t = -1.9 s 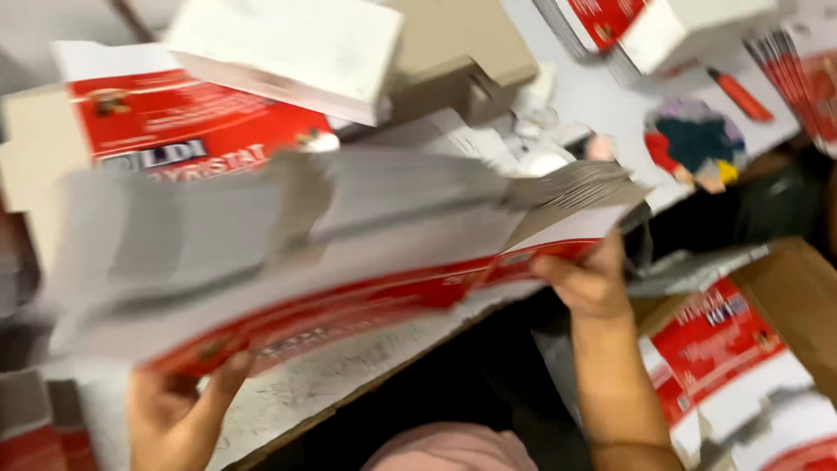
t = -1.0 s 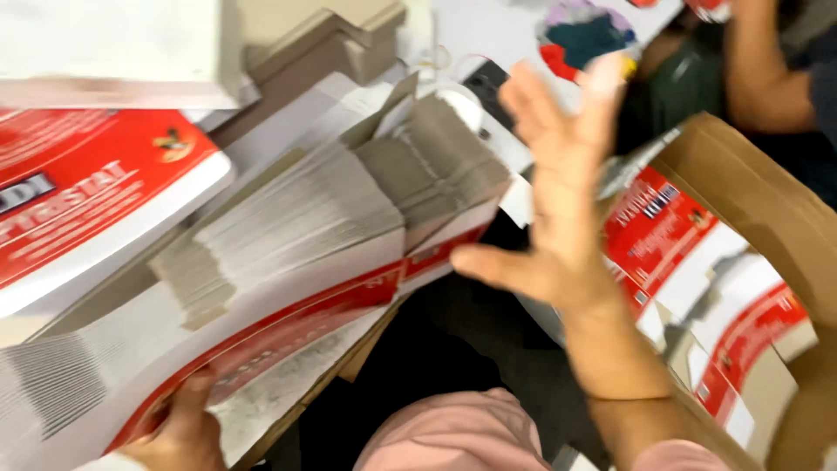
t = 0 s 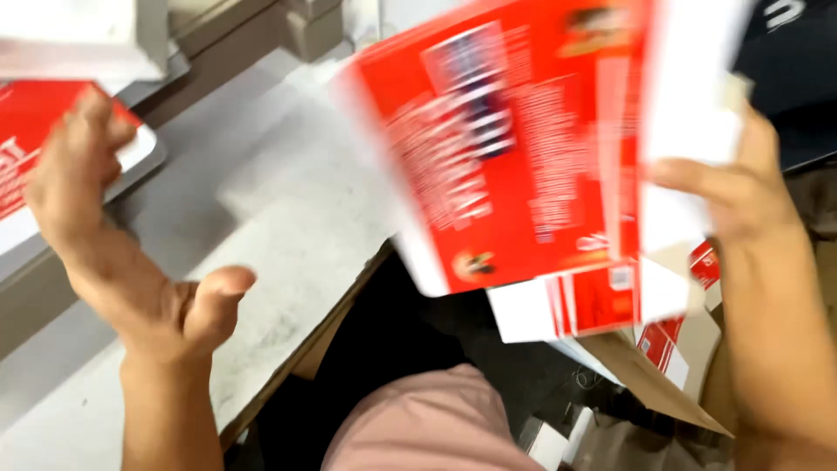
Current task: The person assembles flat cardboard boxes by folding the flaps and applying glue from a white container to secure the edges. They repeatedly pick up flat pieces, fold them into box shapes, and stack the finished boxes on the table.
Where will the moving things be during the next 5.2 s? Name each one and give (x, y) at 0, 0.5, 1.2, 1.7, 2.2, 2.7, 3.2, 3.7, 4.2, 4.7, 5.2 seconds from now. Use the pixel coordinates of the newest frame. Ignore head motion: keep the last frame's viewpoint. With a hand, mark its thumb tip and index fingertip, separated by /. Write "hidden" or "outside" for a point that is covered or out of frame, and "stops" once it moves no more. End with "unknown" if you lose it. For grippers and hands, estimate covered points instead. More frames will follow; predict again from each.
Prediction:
bundle of flat red and white cartons: (536, 157) (654, 243) (605, 204) stops
bundle of flat red and white cartons: hidden hidden hidden outside outside outside outside outside (193, 191) (244, 193) (294, 303)
left hand: (255, 265)/(100, 140) (259, 249)/(246, 216) (177, 334)/(179, 291) outside (1, 412)/outside (8, 403)/outside outside outside (92, 302)/(26, 275) (173, 328)/(120, 294) (205, 353)/(204, 344)
right hand: (658, 172)/(673, 85) (665, 274)/(676, 262) (663, 174)/(701, 157) outside outside outside outside outside (358, 116)/outside (373, 197)/(358, 120) (387, 171)/(428, 87)

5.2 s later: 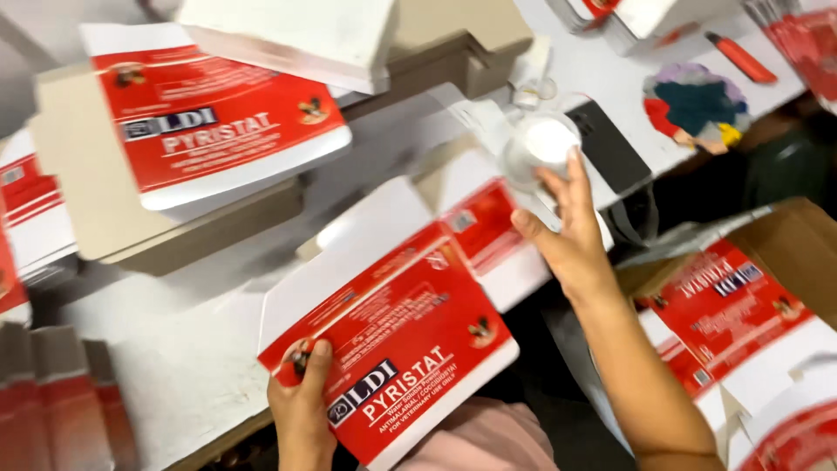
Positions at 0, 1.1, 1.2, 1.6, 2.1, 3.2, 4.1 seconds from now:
bundle of flat red and white cartons: (399, 321) outside outside (807, 432) (818, 444) stops
bundle of flat red and white cartons: (26, 222) (26, 222) (26, 222) (26, 222) (26, 222) (26, 222) outside
left hand: (321, 344)/(318, 335) outside/(761, 445) outside/(756, 444) (650, 388)/(630, 338) (546, 372)/(540, 323) (313, 407)/(305, 385) (316, 410)/(309, 395)
right hand: (514, 224)/(567, 156) outside outside outside outside outside outside/(29, 172)

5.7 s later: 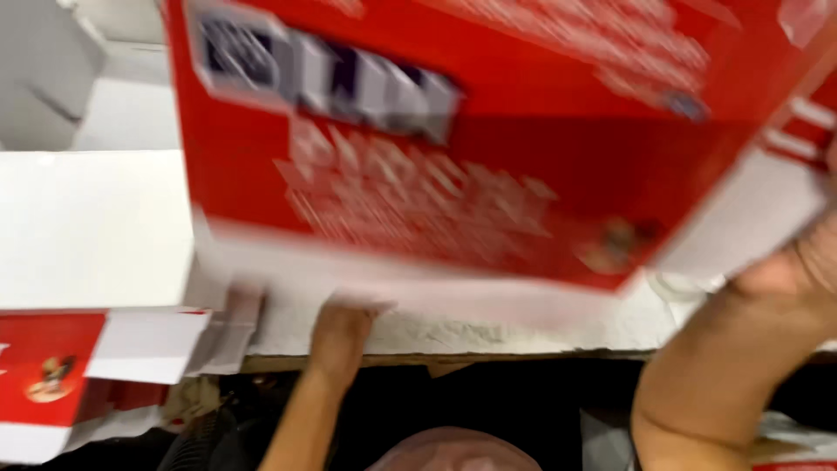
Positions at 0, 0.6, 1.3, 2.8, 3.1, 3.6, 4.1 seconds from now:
bundle of flat red and white cartons: hidden (584, 250) (599, 304) hidden hidden hidden hidden
tall pile of flat red and white cartons: (92, 347) (92, 347) (92, 347) (92, 347) (92, 347) (92, 347) (63, 284)
large smooth white block: (98, 233) (98, 233) (98, 233) (98, 233) (98, 233) (98, 233) (110, 185)
left hand: (367, 287)/(387, 269) (458, 269)/(452, 234) (511, 320)/(508, 294) (290, 430)/(300, 417) outside (51, 415)/(55, 380) (85, 342)/(31, 350)

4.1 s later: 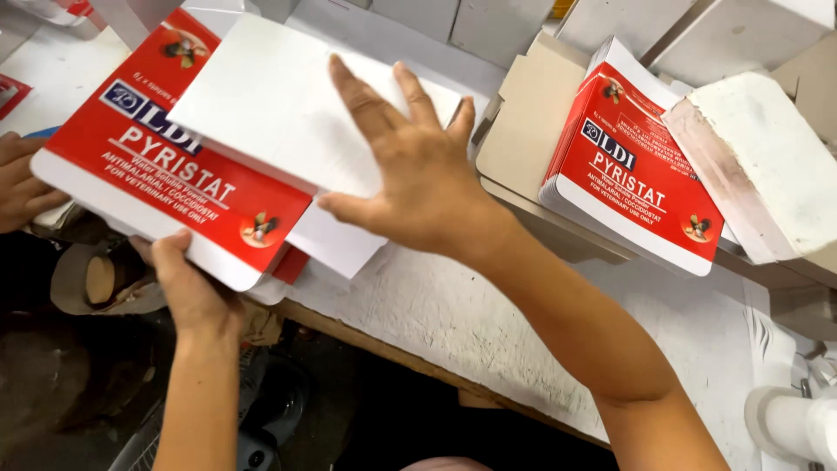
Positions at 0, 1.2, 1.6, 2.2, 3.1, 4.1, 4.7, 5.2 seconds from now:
tall pile of flat red and white cartons: (196, 170) (298, 21) (323, 14) stops
large smooth white block: (307, 111) outside outside outside stops
worn white block with stained sides: (756, 164) (756, 164) (756, 164) (756, 152) (827, 191) (331, 197) (318, 197) (318, 197)
small stack of flat red and white cartons: (630, 164) (630, 164) (630, 164) (649, 156) (515, 213) (200, 200) (507, 325) (507, 325)
left hand: (189, 229)/(137, 211) (262, 64)/(239, 102) (256, 63)/(239, 77) (632, 149)/(582, 74) (415, 213)/(405, 159) (173, 164)/(156, 144) (356, 299)/(355, 264) (539, 362)/(549, 349)
right hand: (322, 206)/(334, 58) (404, 7)/outside outside (703, 179)/(825, 82) (767, 257)/outside (294, 251)/(295, 129) (684, 247)/(711, 182) (709, 206)/(724, 181)

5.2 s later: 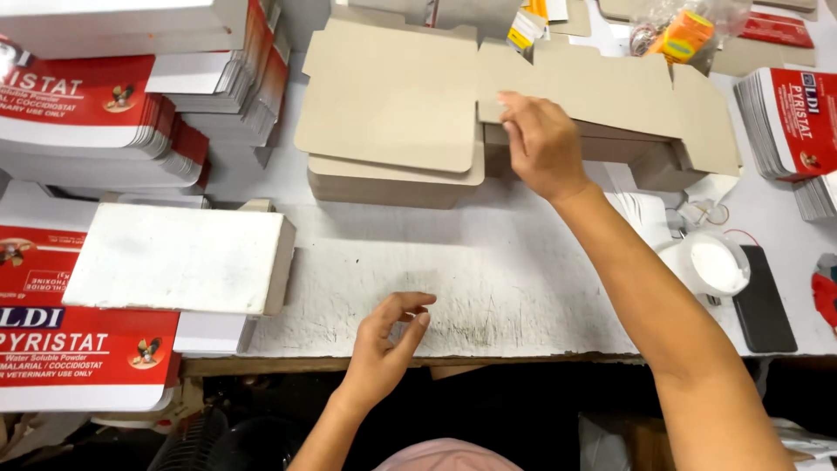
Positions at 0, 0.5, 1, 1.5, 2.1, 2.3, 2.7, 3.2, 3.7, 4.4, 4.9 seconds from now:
red printed carton blank with brown back: (451, 98) (405, 157) (476, 356) (452, 342) (453, 338) (438, 332) (438, 332) (436, 343) (441, 338) (444, 336) (446, 323)
left hand: (426, 317)/(432, 301) (381, 270)/(399, 264) (449, 324)/(438, 273) (445, 330)/(423, 277) (443, 326)/(421, 277) (445, 343)/(419, 310) (435, 438)/(450, 345) (437, 444)/(441, 352) (436, 442)/(445, 359) (443, 444)/(444, 361) (432, 438)/(441, 360)
right hand: (509, 120)/(501, 96) (557, 168)/(576, 139) (546, 312)/(573, 262) (572, 300)/(611, 253) (604, 299)/(642, 254) (684, 283)/(730, 252) (683, 285)/(719, 266) (719, 299)/(722, 288) (533, 307)/(521, 288) (552, 354)/(528, 338) (602, 326)/(621, 276)

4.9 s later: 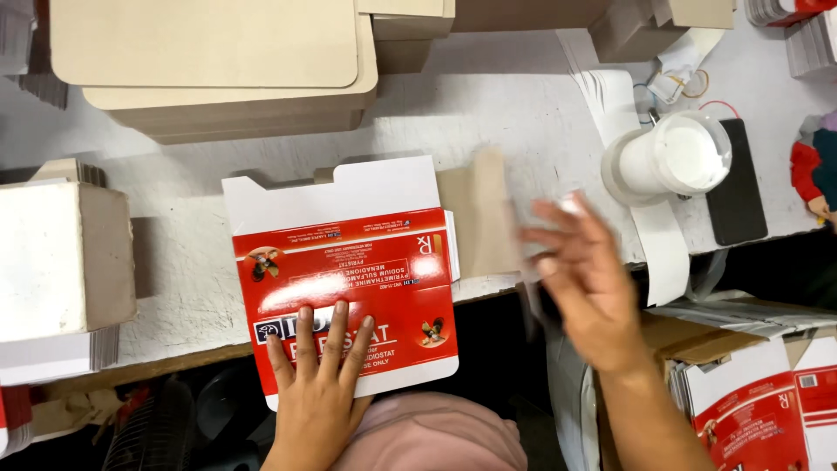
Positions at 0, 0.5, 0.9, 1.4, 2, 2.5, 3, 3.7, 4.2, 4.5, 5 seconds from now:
red printed carton blank with brown back: (366, 275) (356, 281) (357, 278) (359, 285) (356, 284) (475, 297) (475, 297) (475, 297) (475, 297) (475, 297) hidden
red printed carton blank with brown back: (255, 37) (255, 37) (255, 37) (255, 37) (275, 39) (370, 258) (358, 287) (360, 285) (362, 283) (360, 283) (355, 285)
left hand: (376, 390)/(371, 313) (321, 324)/(277, 271) (340, 308)/(303, 260) (458, 288)/(442, 235) (433, 282)/(419, 234) (346, 328)/(340, 265) (335, 303)/(284, 242) (330, 306)/(285, 243) stops
right hand: (543, 256)/(566, 190) (469, 263)/(477, 212) (468, 263)/(478, 211) (448, 111)/(435, 38) outside (458, 254)/(472, 195) (478, 241)/(455, 219) (469, 237)/(436, 220) (482, 289)/(447, 270) (511, 270)/(500, 232) (481, 268)/(489, 211)

